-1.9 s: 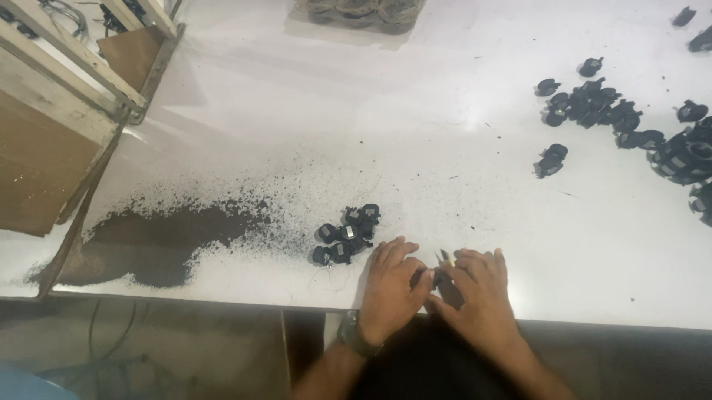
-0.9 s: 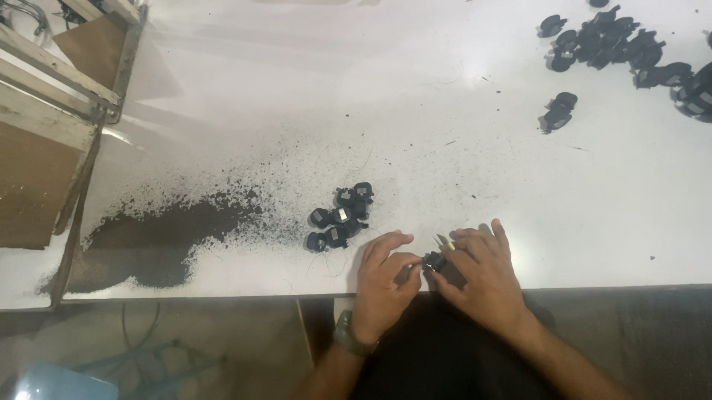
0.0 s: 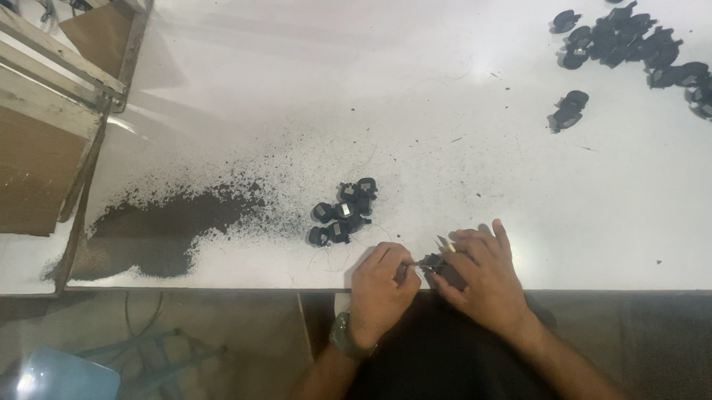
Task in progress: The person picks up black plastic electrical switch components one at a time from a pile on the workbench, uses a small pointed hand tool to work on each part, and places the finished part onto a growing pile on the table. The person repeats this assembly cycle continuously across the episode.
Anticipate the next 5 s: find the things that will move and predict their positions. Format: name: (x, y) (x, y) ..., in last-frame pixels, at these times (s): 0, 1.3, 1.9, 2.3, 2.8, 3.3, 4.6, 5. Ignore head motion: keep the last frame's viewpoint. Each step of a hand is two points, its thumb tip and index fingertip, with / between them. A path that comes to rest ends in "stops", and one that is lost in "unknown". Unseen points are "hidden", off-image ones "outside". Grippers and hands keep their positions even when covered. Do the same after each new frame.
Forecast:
small black plastic switch component: (432, 263) (428, 263) (429, 266) (430, 265) (478, 212) hidden hidden hidden
small blade tool with yellow-taped handle: (447, 244) (456, 286) (458, 291) (459, 291) (434, 274) (410, 258) (462, 189) (462, 189)
left hand: (410, 265)/(409, 261) (418, 267)/(410, 267) (421, 274)/(414, 272) (421, 275)/(416, 271) (411, 280)/(406, 277) (281, 287)/(277, 281) (474, 250)/(484, 246) (417, 290)/(425, 289)
right hand: (439, 279)/(443, 254) (439, 280)/(441, 266) (442, 284)/(444, 272) (442, 283)/(443, 272) (484, 236)/(485, 217) (413, 266)/(405, 247) (446, 240)/(438, 224) (432, 276)/(424, 261)

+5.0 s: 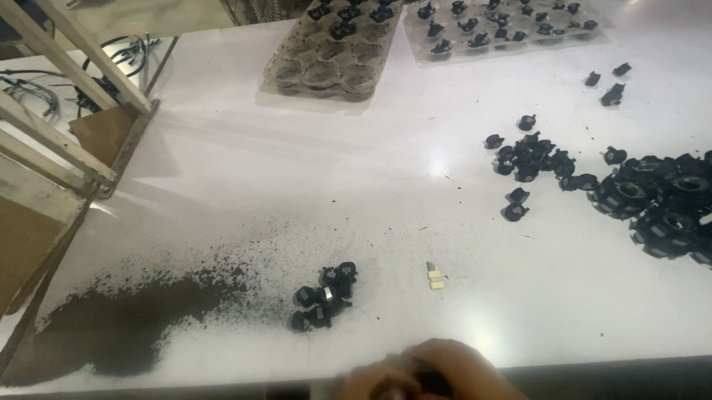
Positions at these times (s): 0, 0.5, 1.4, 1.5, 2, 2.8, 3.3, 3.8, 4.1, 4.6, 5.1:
left hand: (404, 385)/(410, 383) outside (385, 398)/(375, 395) (382, 399)/(373, 398) (370, 393)/outside (379, 386)/(367, 392) outside outside (377, 366)/(361, 360) (388, 379)/(380, 348) (429, 371)/(425, 331)
right hand: (417, 368)/(408, 353) outside (433, 388)/(436, 394) (436, 370)/(438, 375) (437, 368)/(433, 367) (449, 393)/(447, 388) outside/(444, 393) outside/(444, 394) (448, 358)/(432, 352) (422, 360)/(410, 345) (431, 346)/(420, 336)

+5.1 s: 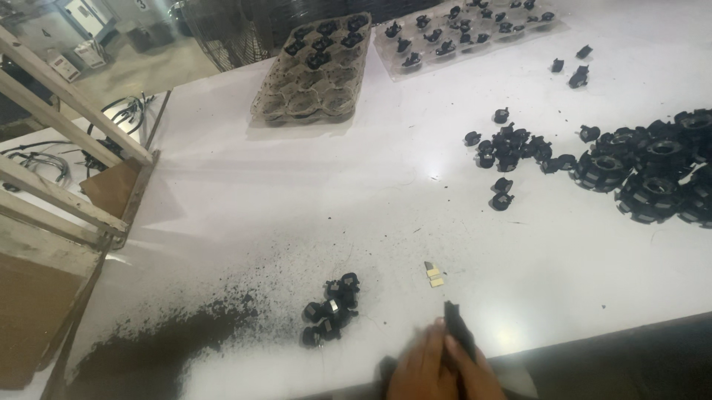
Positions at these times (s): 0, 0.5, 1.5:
left hand: (450, 357)/(440, 319) outside outside
right hand: (450, 334)/(440, 328) (507, 369)/(501, 361) (531, 394)/(534, 395)

